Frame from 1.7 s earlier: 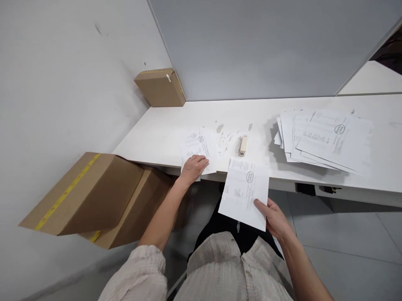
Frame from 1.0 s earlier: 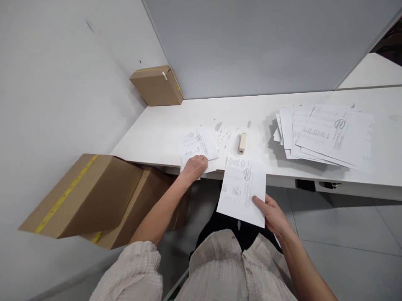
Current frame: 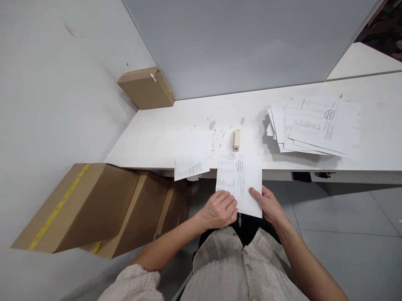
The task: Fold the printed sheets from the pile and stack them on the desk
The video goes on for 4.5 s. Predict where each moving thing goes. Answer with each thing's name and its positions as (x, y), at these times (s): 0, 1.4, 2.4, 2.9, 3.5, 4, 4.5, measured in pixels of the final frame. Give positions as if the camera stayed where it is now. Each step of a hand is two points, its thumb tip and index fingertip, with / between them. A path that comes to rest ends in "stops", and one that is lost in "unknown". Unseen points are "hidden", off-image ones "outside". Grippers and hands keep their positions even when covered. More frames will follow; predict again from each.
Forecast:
printed sheets with round logo: (239, 184) (251, 140) (254, 176) (253, 175) (261, 189) (348, 122) (323, 128)
left hand: (234, 206)/(232, 206) (228, 145)/(230, 150) (229, 152)/(235, 142) (229, 153)/(236, 144) (228, 153)/(233, 140) (199, 162)/(197, 154) (197, 163)/(199, 162)
right hand: (251, 188)/(247, 183) (259, 150)/(256, 144) (264, 176)/(262, 173) (264, 174)/(262, 171) (274, 187)/(271, 183) (376, 120)/(397, 119) (324, 152)/(341, 142)

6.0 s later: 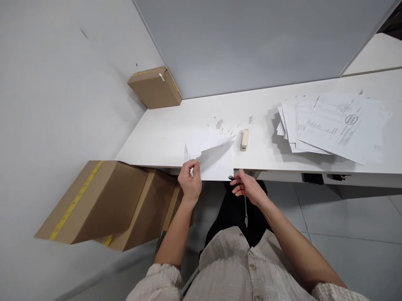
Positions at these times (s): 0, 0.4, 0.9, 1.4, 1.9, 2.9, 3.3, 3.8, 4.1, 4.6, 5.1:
blank-faced white sheets with torn corner: (212, 154) (216, 159) (220, 167) (232, 189) (247, 148) (255, 142) (251, 142) (257, 188) (264, 186) (259, 173) (260, 173)
left hand: (197, 164)/(197, 164) (216, 180)/(220, 176) (220, 193)/(222, 189) (214, 186)/(218, 186) (220, 156)/(220, 161) (228, 146)/(227, 157) (225, 144)/(226, 155) (235, 169)/(233, 181) (238, 164)/(238, 167) (235, 151)/(243, 142) (234, 151)/(242, 144)
right hand: (238, 168)/(233, 177) (230, 176)/(231, 183) (232, 175)/(233, 177) (250, 194)/(250, 198) (269, 155)/(267, 155) (269, 149)/(265, 150) (268, 150)/(267, 154) (271, 183)/(268, 179) (275, 180)/(273, 178) (273, 167)/(271, 167) (274, 168)/(273, 166)

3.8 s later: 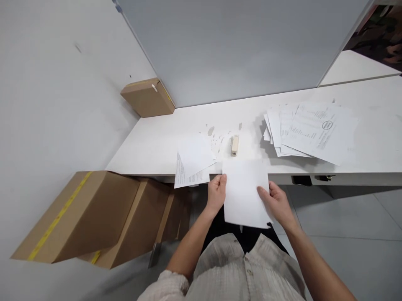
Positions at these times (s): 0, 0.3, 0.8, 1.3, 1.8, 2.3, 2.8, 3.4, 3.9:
blank-faced white sheets with torn corner: (246, 192) (254, 190) (249, 177) (250, 178) (286, 176) (317, 131) stops
blank-faced white sheets with torn corner: hidden hidden hidden hidden (192, 152) (192, 152) (193, 156) (200, 163) (217, 186)
left hand: (226, 174)/(224, 186) (228, 169)/(229, 172) (226, 157)/(233, 148) (225, 157)/(233, 150) (210, 160)/(211, 149) (202, 169)/(202, 167) (198, 164)/(198, 167) (192, 165)/(193, 169) (216, 206)/(217, 201)
right hand: (260, 186)/(258, 183) (264, 183)/(263, 182) (261, 171)/(261, 171) (263, 171)/(262, 170) (302, 168)/(300, 165) (318, 139)/(333, 127) (232, 182)/(231, 175) (225, 174)/(221, 178) (231, 182)/(228, 180)

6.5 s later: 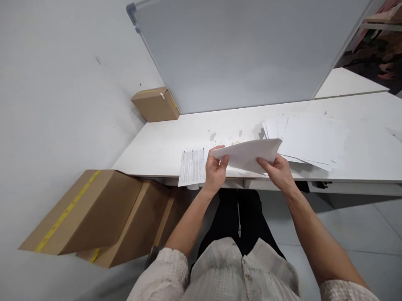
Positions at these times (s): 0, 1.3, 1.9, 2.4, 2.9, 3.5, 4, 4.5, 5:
blank-faced white sheets with torn corner: (247, 155) (250, 188) (248, 184) (270, 193) (309, 141) stops
sheets printed with dense text: (192, 167) (192, 167) (192, 167) (192, 167) (196, 166) (208, 164) (209, 163) (220, 191) (226, 208)
left hand: (228, 156)/(224, 148) (226, 162)/(230, 152) (225, 164)/(232, 155) (215, 171)/(215, 162) (196, 182)/(202, 177) (213, 177)/(214, 176) (195, 167)/(197, 167) (219, 204)/(222, 202) (229, 203)/(235, 199)
right hand: (258, 159)/(257, 153) (258, 186)/(256, 186) (257, 182)/(255, 181) (280, 188)/(277, 185) (335, 143)/(325, 142) (235, 182)/(232, 183) (236, 183)/(233, 184) (235, 184)/(230, 185) (233, 199)/(227, 202)

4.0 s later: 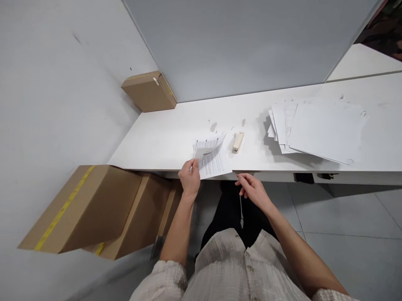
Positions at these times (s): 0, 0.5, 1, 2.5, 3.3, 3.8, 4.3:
sheets printed with dense text: (210, 156) (221, 187) (228, 201) (239, 207) (252, 188) (253, 149) (256, 156)
left hand: (196, 161)/(198, 161) (222, 200)/(225, 198) (233, 198)/(238, 193) (187, 174)/(189, 172) (221, 197)/(217, 178) (237, 150)/(235, 140) (234, 154)/(238, 148)
right hand: (239, 177)/(236, 177) (239, 179)/(233, 179) (236, 194)/(230, 196) (250, 202)/(248, 195) (258, 197)/(255, 188) (265, 149)/(264, 139) (267, 163)/(264, 157)

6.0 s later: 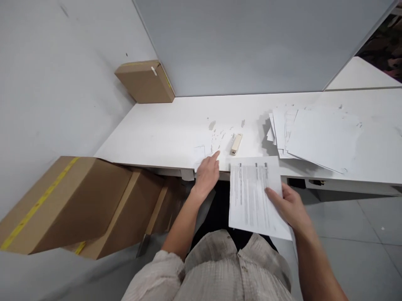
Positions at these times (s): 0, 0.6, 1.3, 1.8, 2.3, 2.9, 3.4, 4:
sheets printed with dense text: (257, 196) (317, 137) stops
small paper slips with printed box: (200, 156) (201, 156) (209, 157) (216, 166) (223, 179) (238, 177) (234, 188) (234, 184)
left hand: (219, 163)/(220, 152) (199, 168)/(202, 166) (208, 169)/(211, 169) (211, 181)/(209, 177) (217, 180)/(217, 185) (210, 175)/(212, 180) (221, 180)/(224, 181) (228, 184)/(233, 182)
right hand: (269, 187)/(267, 181) (371, 153)/(381, 133) (227, 162)/(221, 173) (222, 173)/(226, 178) (231, 191)/(228, 190) (249, 178)/(245, 183) (245, 187)/(243, 190) (240, 182)/(242, 180)

